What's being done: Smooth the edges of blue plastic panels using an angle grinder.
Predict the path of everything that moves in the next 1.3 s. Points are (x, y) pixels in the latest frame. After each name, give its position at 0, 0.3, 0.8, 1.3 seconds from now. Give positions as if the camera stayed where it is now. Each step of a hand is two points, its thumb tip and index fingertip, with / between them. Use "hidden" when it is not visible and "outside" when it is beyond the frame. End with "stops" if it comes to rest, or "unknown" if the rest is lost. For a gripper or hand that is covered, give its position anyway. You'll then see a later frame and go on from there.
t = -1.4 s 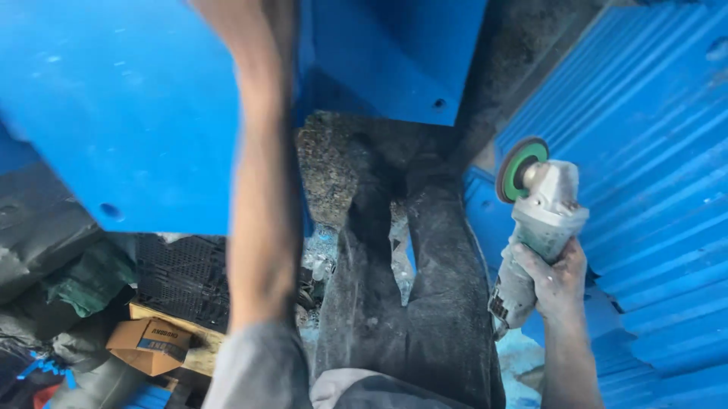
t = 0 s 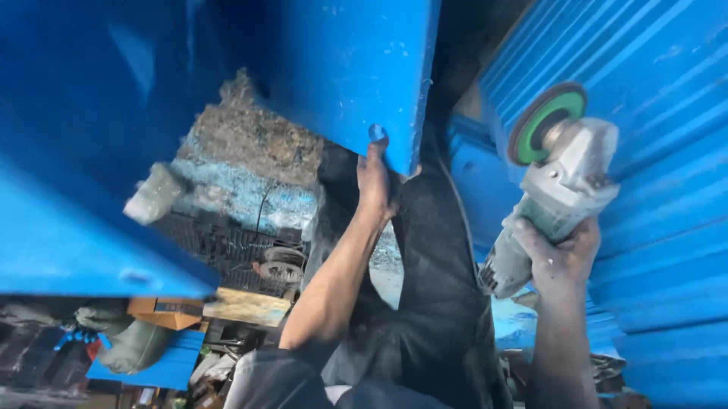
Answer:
angle grinder with green disc: (554, 191) (561, 203) (541, 190) (531, 193)
blue plastic panel with corner hole: (347, 68) (340, 81) (389, 82) (380, 90)
left hand: (380, 141)/(384, 136) (363, 149)/(403, 154) (386, 123)/(419, 138) (418, 157)/(371, 123)
right hand: (520, 231)/(550, 198) (525, 230)/(558, 197) (505, 232)/(542, 192) (500, 236)/(541, 190)

